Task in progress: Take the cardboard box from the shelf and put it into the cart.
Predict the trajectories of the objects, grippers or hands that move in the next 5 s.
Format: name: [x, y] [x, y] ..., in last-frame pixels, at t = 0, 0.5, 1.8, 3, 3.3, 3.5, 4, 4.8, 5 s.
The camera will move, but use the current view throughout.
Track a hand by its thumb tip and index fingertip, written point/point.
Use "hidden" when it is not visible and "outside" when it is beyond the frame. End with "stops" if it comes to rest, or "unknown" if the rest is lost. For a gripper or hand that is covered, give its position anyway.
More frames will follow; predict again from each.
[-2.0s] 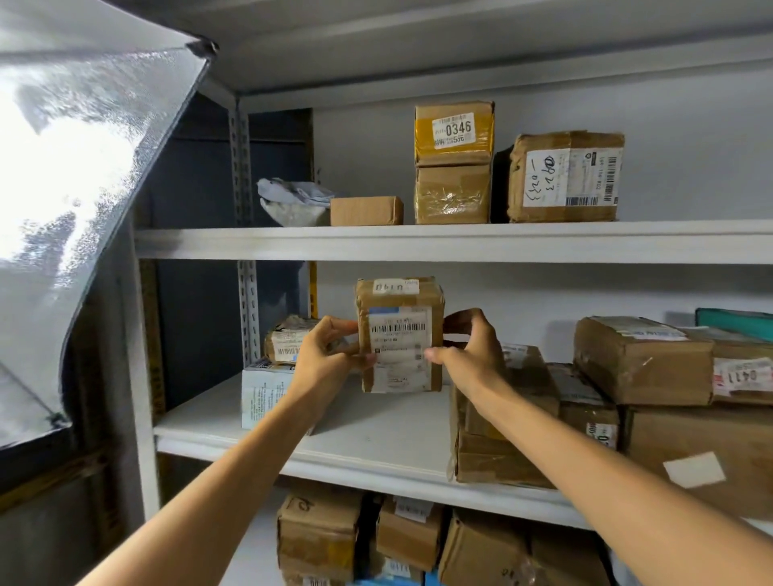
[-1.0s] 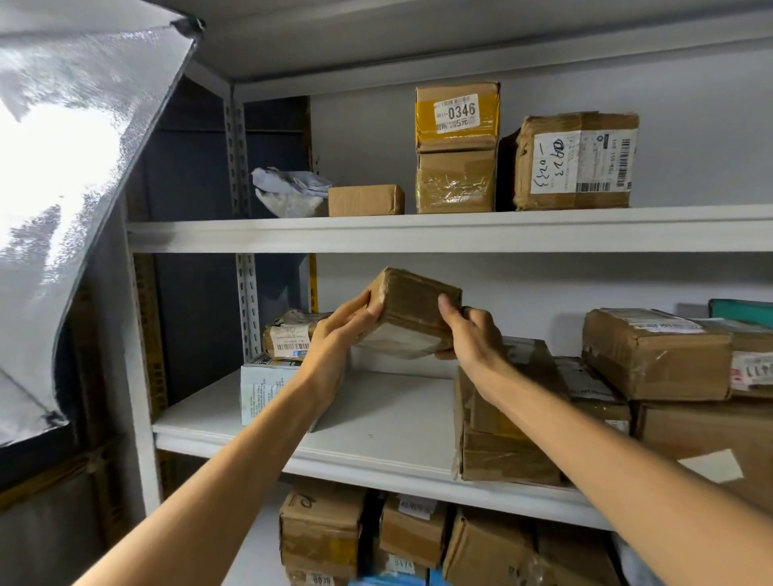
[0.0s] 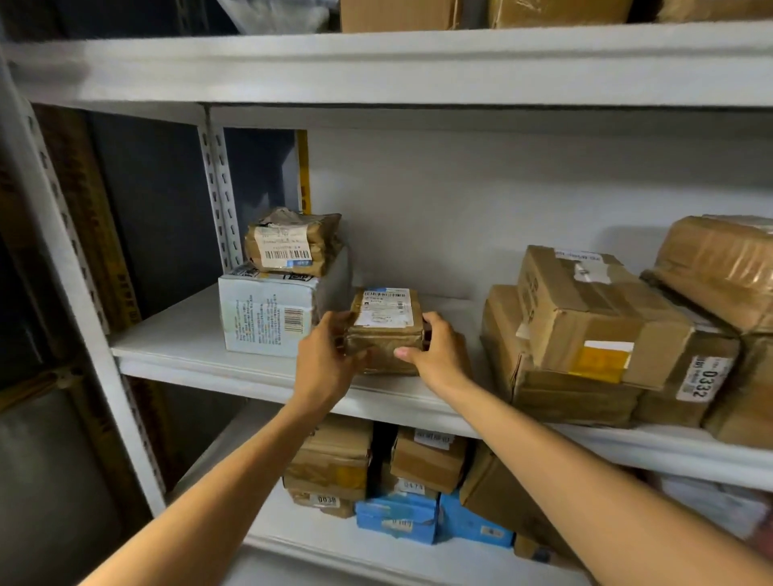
cardboard box with torn white label: [594, 314] [594, 314] [617, 251] hidden hidden hidden hidden hidden hidden
left hand: [371, 348]/[352, 315] [461, 263]/[418, 228] [619, 339]/[580, 260] unknown
right hand: [395, 351]/[410, 321] [445, 266]/[478, 217] [667, 341]/[719, 250] unknown

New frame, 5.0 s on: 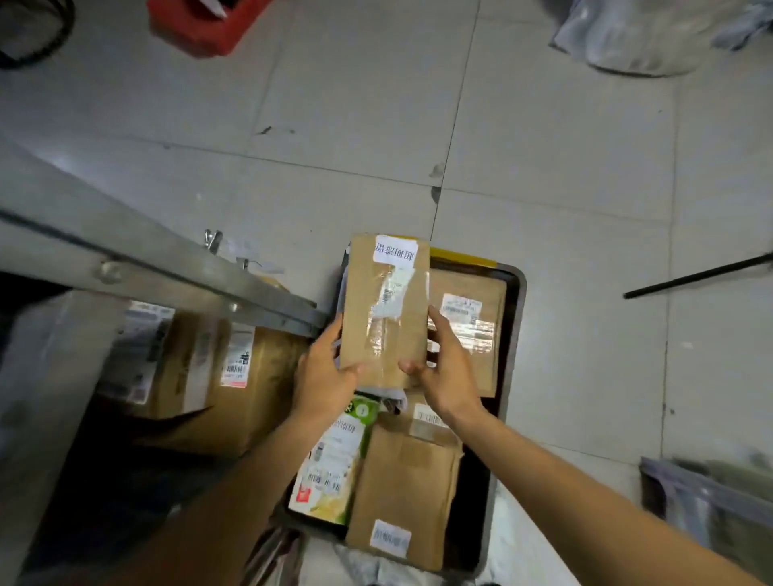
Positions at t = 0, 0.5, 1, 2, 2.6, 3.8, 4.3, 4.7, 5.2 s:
cardboard box with torn white label: [385, 311] [376, 295] [383, 299] outside outside hidden hidden hidden hidden
left hand: [366, 367]/[349, 310] [351, 338]/[337, 293] [382, 329]/[380, 287] unknown
right hand: [400, 357]/[424, 304] [382, 337]/[402, 297] [428, 337]/[450, 293] unknown

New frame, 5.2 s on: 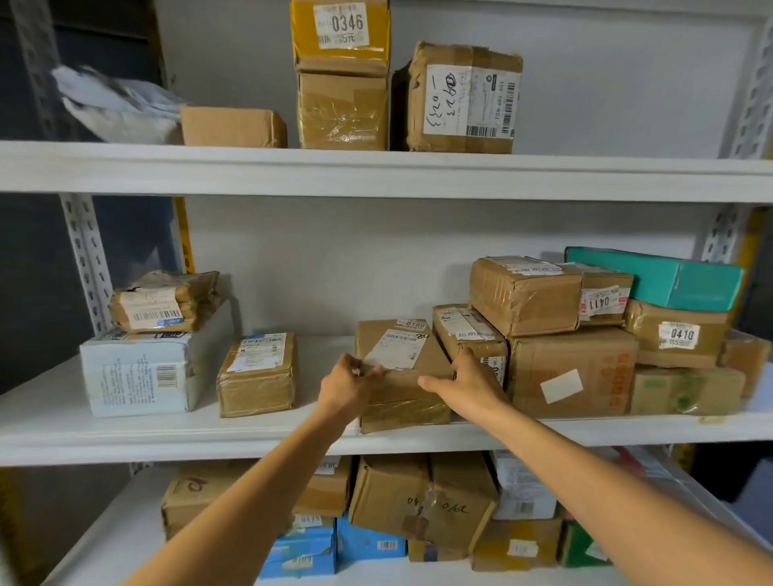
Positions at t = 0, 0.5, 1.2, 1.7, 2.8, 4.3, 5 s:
cardboard box labeled 0180: [401, 373] [404, 385] [392, 328] [389, 342] [383, 324] [344, 365] [338, 367]
narrow cardboard box labeled 0332: [471, 341] [471, 341] [471, 341] [471, 341] [471, 341] [471, 341] [470, 356]
left hand: [383, 363]/[365, 363] [391, 382]/[381, 380] [367, 385]/[349, 334] [348, 399]/[331, 351] [338, 292]/[353, 309] [317, 369]/[318, 345] [464, 383]/[459, 338]
right hand: [418, 376]/[453, 355] [413, 376]/[438, 368] [411, 390]/[441, 319] [423, 392]/[443, 353] [415, 295]/[426, 310] [355, 380]/[389, 342] [492, 379]/[503, 331]

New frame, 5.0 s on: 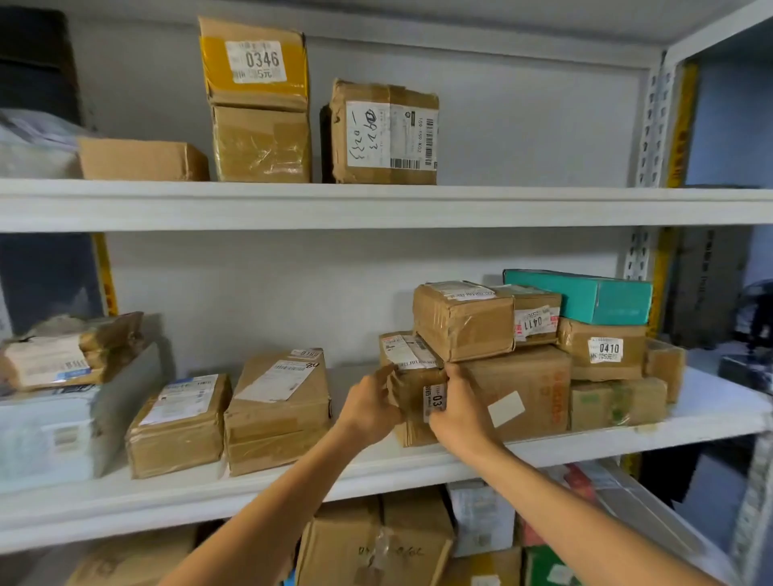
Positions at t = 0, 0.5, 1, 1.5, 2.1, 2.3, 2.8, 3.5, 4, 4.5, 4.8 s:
narrow cardboard box labeled 0332: [413, 387] [413, 384] [420, 381] [416, 397] [408, 397] [406, 432] outside hidden hidden hidden hidden
left hand: [407, 416]/[401, 368] [389, 426]/[401, 381] [414, 397]/[392, 368] [400, 422]/[375, 374] [385, 462]/[364, 370] [389, 462]/[367, 358] [719, 578]/[663, 392] unknown
right hand: [434, 410]/[443, 358] [427, 395]/[416, 373] [415, 373]/[426, 371] [409, 406]/[419, 376] [404, 459]/[418, 375] [410, 458]/[427, 359] outside unknown

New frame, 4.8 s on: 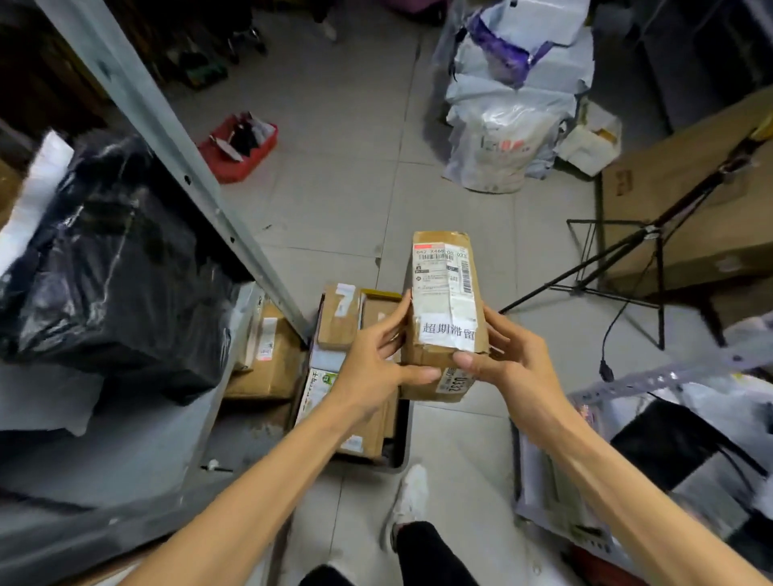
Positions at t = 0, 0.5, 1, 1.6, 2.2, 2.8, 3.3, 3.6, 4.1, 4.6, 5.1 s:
narrow cardboard box labeled 0332: [444, 314] [410, 359] [408, 396] [400, 399] [394, 399] [397, 401] stops
left hand: [435, 380]/[410, 294] [403, 380]/[396, 349] [397, 430]/[392, 397] [389, 433]/[384, 402] [390, 431]/[380, 403] [395, 432]/[383, 405] [398, 423]/[388, 399] [396, 429]/[391, 399] [392, 406]/[384, 386] [334, 440]/[320, 411] unknown
right hand: [456, 359]/[462, 298] [413, 377]/[421, 348] [408, 427]/[414, 396] [402, 432]/[411, 402] [400, 433]/[409, 406] [403, 436]/[411, 407] [409, 427]/[411, 401] [406, 428]/[410, 403] [418, 402]/[428, 386] [401, 425]/[386, 376] unknown

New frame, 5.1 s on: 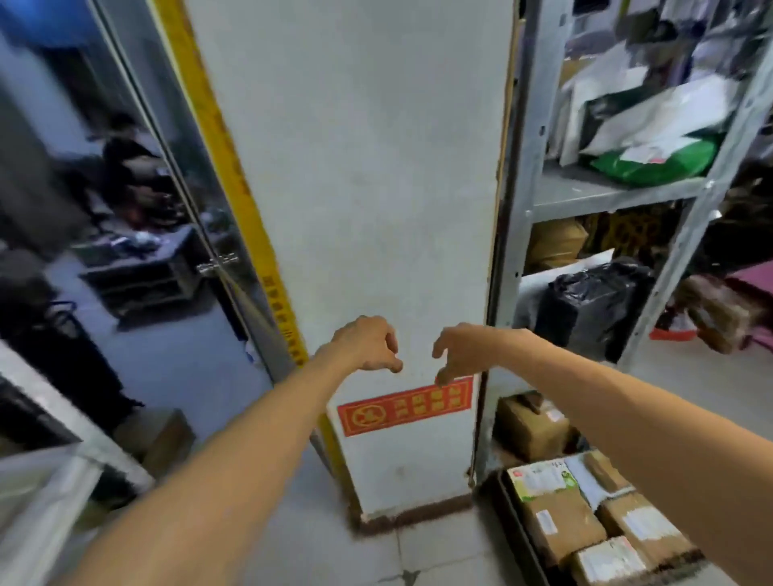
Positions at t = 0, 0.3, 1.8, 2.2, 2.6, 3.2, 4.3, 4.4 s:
left hand: [401, 370]/[395, 355] [178, 414]/[168, 405] unknown
right hand: [432, 385]/[432, 356] [263, 400]/[272, 383] unknown

